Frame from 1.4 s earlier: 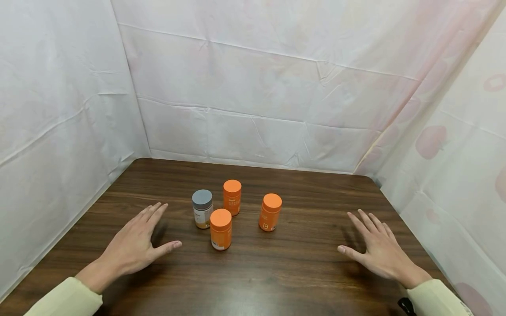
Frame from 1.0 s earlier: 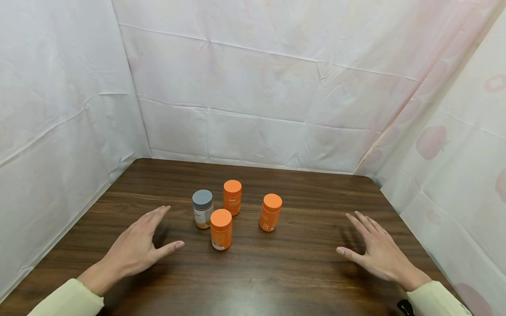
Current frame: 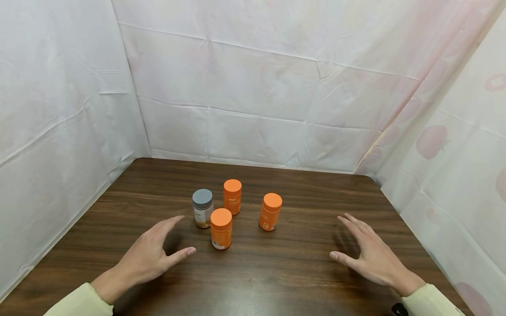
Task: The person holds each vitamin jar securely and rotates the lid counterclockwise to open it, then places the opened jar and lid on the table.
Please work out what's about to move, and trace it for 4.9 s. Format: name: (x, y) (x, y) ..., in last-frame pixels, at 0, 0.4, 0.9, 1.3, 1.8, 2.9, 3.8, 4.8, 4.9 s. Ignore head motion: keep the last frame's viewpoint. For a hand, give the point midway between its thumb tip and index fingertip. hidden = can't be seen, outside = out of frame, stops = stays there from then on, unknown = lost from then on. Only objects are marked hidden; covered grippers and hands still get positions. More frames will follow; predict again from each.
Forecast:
left hand: (186, 234) (190, 235) (196, 235) (202, 236) (210, 235) (218, 230) (220, 226) (223, 232) (223, 232)

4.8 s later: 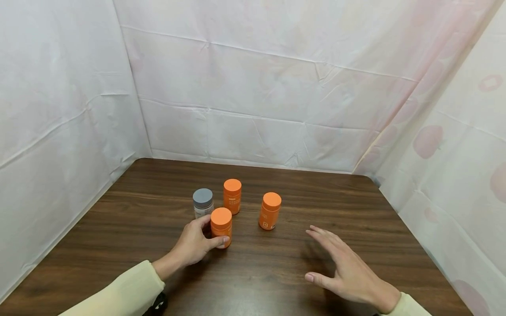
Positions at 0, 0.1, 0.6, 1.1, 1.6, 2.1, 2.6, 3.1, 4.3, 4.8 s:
orange vitamin jar with orange lid: (221, 227) (221, 228) (228, 231) (233, 233) (236, 237) (241, 239) (245, 243) (249, 245) (260, 251) (264, 255)
left hand: (223, 230) (223, 231) (230, 234) (235, 237) (239, 241) (243, 244) (248, 248) (251, 252) (262, 259) (267, 263)
right hand: (307, 255) (307, 256) (306, 255) (303, 255) (301, 254) (298, 255) (296, 257) (293, 256) (281, 252) (276, 251)

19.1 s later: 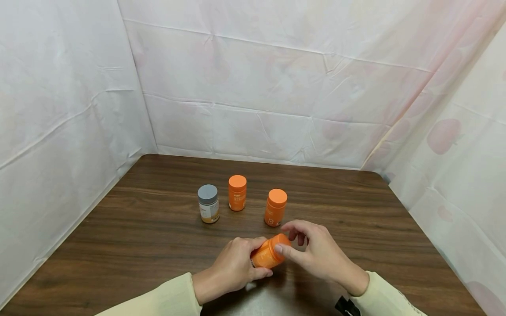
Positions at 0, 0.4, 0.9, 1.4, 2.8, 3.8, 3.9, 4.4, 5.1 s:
right hand: (277, 242) (277, 245) (276, 246) (277, 248) (277, 244) (277, 248) (277, 249) (279, 252) (274, 249)

